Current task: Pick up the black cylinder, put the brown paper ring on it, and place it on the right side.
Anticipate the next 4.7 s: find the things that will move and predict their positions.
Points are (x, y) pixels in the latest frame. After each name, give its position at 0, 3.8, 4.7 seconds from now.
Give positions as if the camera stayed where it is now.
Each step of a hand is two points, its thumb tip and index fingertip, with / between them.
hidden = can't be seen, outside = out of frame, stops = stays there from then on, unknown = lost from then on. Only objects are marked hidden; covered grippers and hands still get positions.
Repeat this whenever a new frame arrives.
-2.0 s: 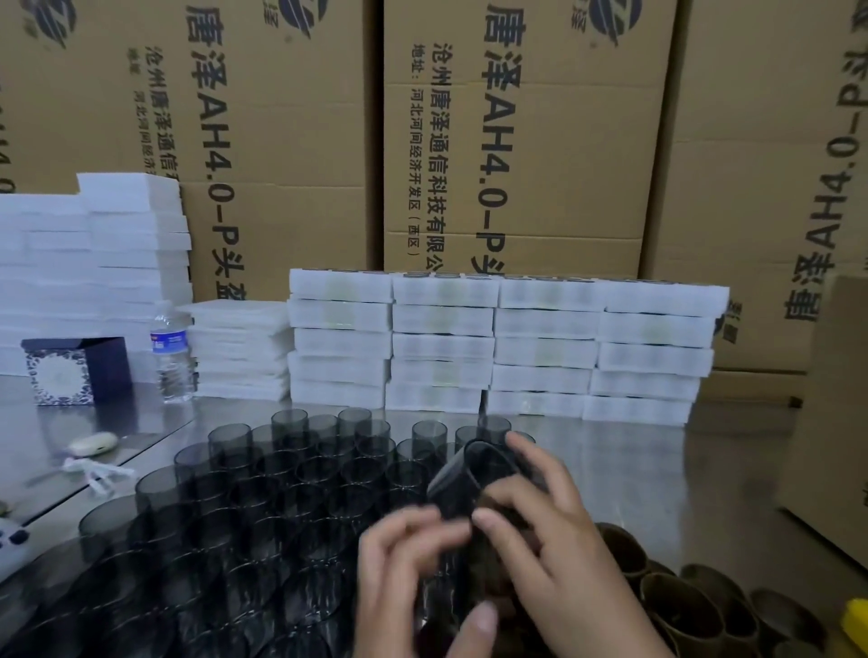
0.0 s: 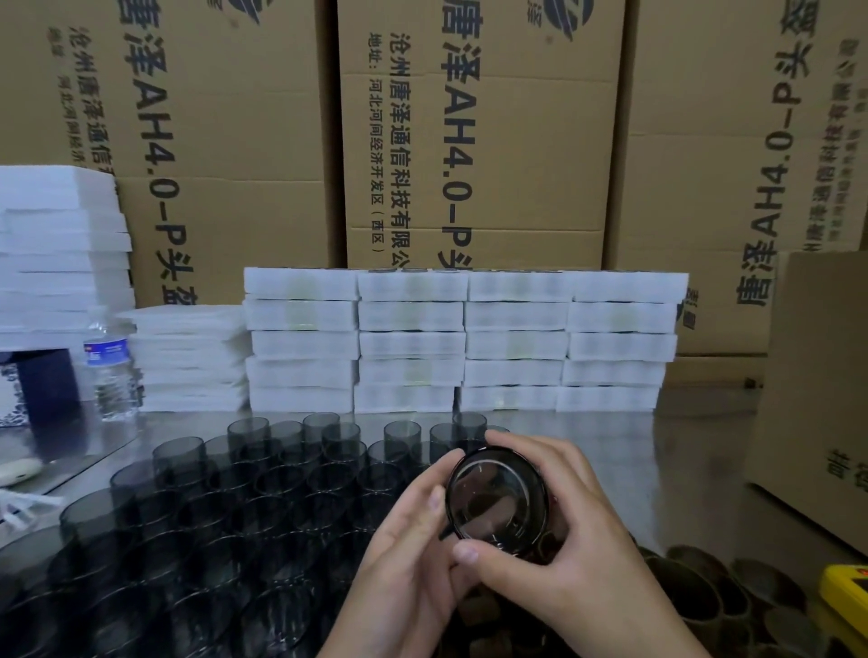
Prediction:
smoky black glass cylinder: (498, 502) (435, 513) (393, 495)
brown paper ring: hidden (552, 516) (519, 498)
left hand: (442, 505)/(468, 466) (511, 555)/(445, 466) (375, 483)/(403, 470)
right hand: (455, 582)/(473, 431) (556, 445)/(511, 465) (524, 505)/(546, 523)

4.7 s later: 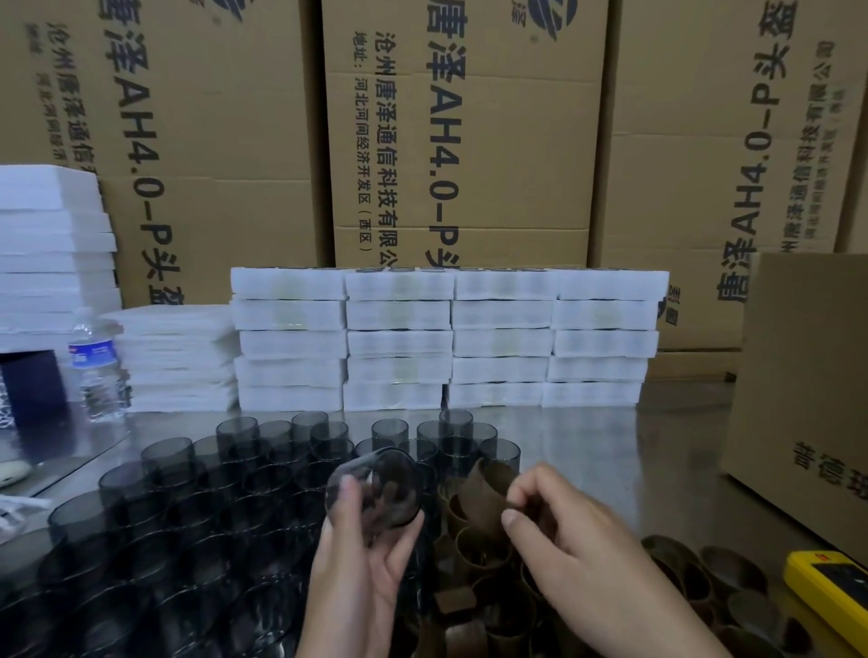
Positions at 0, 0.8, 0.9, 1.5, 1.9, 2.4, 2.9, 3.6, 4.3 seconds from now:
smoky black glass cylinder: (374, 494) (371, 511) (377, 519) (397, 527) (406, 518) (410, 532) (418, 555) (435, 560) (436, 580)
brown paper ring: (491, 495) (471, 475) (459, 497) (436, 521) (432, 517) (424, 519) (442, 530) (443, 539) (445, 545)
left hand: (356, 483)/(385, 469) (368, 496)/(369, 450) (386, 505)/(392, 461) (447, 555)/(422, 462) (432, 551)/(416, 463) (433, 555)/(424, 467) (443, 544)/(462, 480) (379, 506)/(468, 490) (378, 487)/(455, 478)
right hand: (497, 501)/(517, 519) (471, 484)/(495, 535) (467, 503)/(497, 539) (409, 585)/(433, 486) (450, 536)/(449, 471) (469, 522)/(469, 489) (478, 512)/(454, 481) (453, 533)/(448, 491) (480, 526)/(455, 475)

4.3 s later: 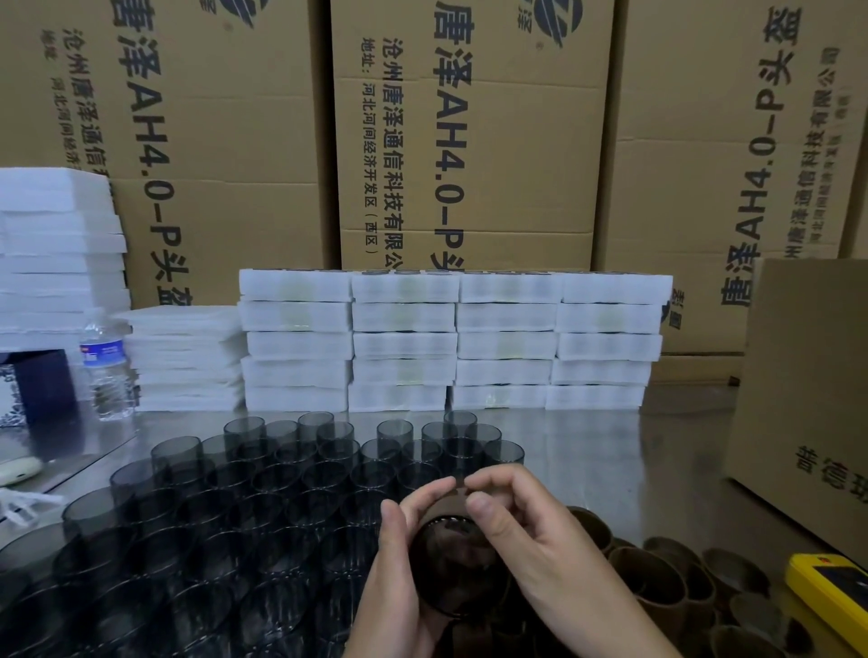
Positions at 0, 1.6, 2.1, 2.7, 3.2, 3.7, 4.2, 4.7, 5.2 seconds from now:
smoky black glass cylinder: (460, 559) (476, 506) (603, 427) (591, 449) (598, 444) stops
brown paper ring: (458, 536) (478, 493) (603, 431) (592, 448) (599, 447) stops
smoky black glass cylinder: (503, 454) (503, 454) (503, 454) (503, 454) (503, 454) (529, 413) (459, 468) (407, 530) (401, 534)
left hand: (388, 484)/(462, 477) (430, 502)/(411, 451) (514, 544)/(505, 526) (482, 582)/(485, 519) (430, 533)/(438, 491) (421, 534)/(431, 504) (439, 523)/(395, 446) (421, 530)/(444, 482) (420, 532)/(409, 471)
right hand: (489, 522)/(463, 474) (438, 480)/(471, 480) (600, 426)/(614, 428) (580, 407)/(584, 391) (511, 473)/(505, 453) (546, 414)/(545, 415) (502, 462)/(473, 468) (462, 506)/(459, 508) (527, 545)/(567, 558)

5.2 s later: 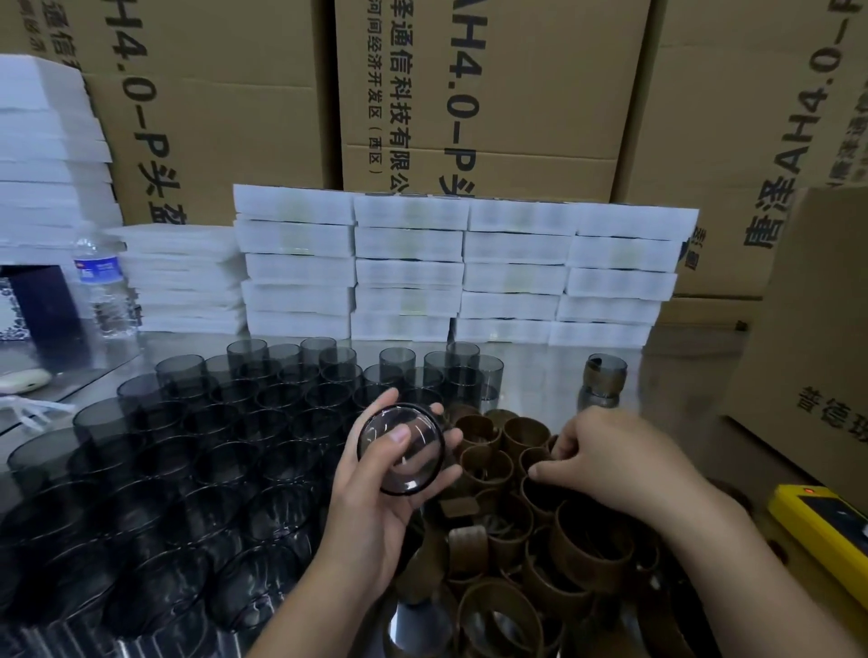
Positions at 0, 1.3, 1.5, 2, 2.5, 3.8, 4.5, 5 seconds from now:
smoky black glass cylinder: (403, 448) (436, 442) (433, 430) (429, 425) (432, 437) (440, 451) (431, 451) (435, 456)
brown paper ring: (548, 494) (457, 444) (441, 432) (437, 429) (445, 440) (449, 446) stops
left hand: (422, 446)/(412, 391) (472, 470)/(439, 394) (448, 453)/(430, 394) (450, 459)/(419, 387) (450, 480)/(427, 394) (396, 396)/(460, 412) (391, 409)/(453, 410) (392, 417)/(443, 396)
right hand: (525, 464)/(562, 478) (423, 487)/(426, 385) (433, 471)/(445, 368) (446, 437)/(450, 379) (469, 443)/(454, 394) (477, 403)/(449, 431) (472, 406)/(435, 417) (468, 400)/(421, 398)

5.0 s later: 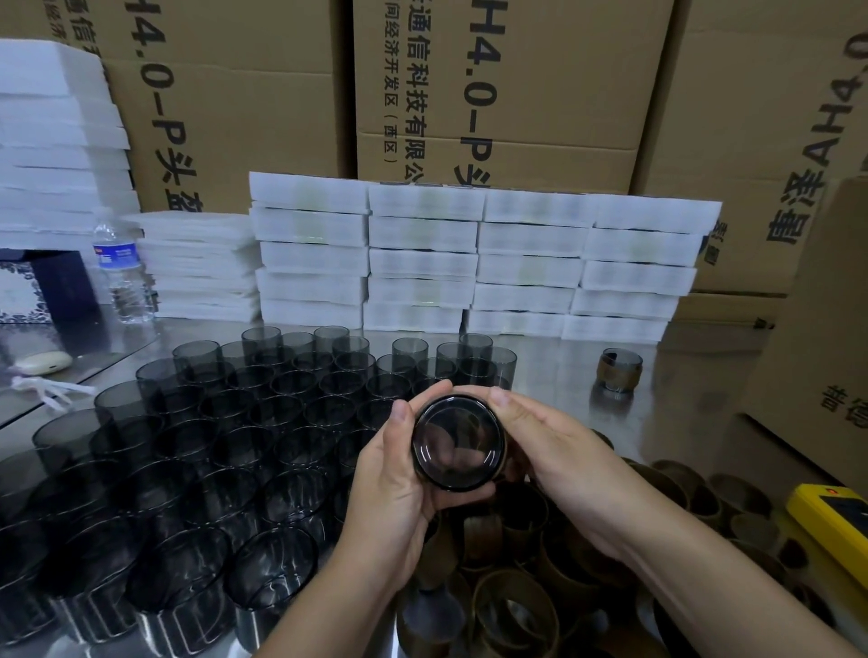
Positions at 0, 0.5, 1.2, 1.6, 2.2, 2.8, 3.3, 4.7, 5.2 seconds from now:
smoky black glass cylinder: (458, 442) (457, 437) (575, 371) (572, 371) (577, 367) stops
brown paper ring: (464, 438) (462, 421) (574, 376) (571, 376) hidden hidden (579, 379) stops
smoky black glass cylinder: (500, 366) (500, 366) (500, 366) (500, 366) (500, 366) (524, 380) (532, 319) (430, 443) (429, 440)
brown paper ring: hidden (606, 533) (606, 533) (606, 533) (606, 533) (606, 533) (606, 533) (605, 540) (580, 518)
left hand: (411, 403)/(461, 385) (412, 381)/(445, 365) (441, 435)/(455, 423) (438, 436)/(455, 422) (432, 443)/(459, 428) (432, 442)/(462, 428) (437, 435)/(457, 411) (443, 421)/(467, 410) (451, 427)/(439, 381)
right hand: (488, 389)/(439, 386) (485, 398)/(485, 426) (599, 375)/(584, 372) (587, 384)/(574, 364) (525, 386)/(488, 348) (535, 394)/(541, 396) (544, 320)/(545, 331) (561, 537)/(574, 524) (566, 537)/(576, 549)

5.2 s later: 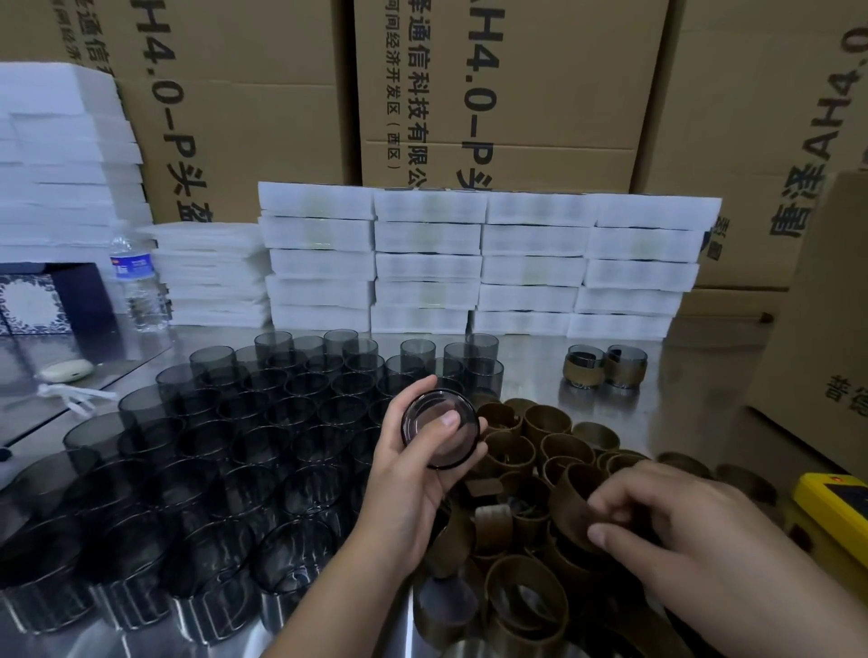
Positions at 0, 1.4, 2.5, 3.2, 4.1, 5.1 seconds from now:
smoky black glass cylinder: (441, 427) (452, 437) (474, 436) (468, 443) (461, 456) (457, 463)
brown paper ring: (587, 506) (484, 442) (484, 440) (487, 446) stops
left hand: (461, 420)/(448, 377) (491, 449)/(475, 381) (508, 463)/(484, 383) (481, 486)/(487, 399) (460, 408)/(490, 395) (441, 399)/(498, 396)
right hand: (573, 521)/(583, 532) (456, 494)/(471, 405) (509, 450)/(511, 415) (507, 456)/(495, 415) (532, 407)/(488, 415) (526, 412)/(481, 425)

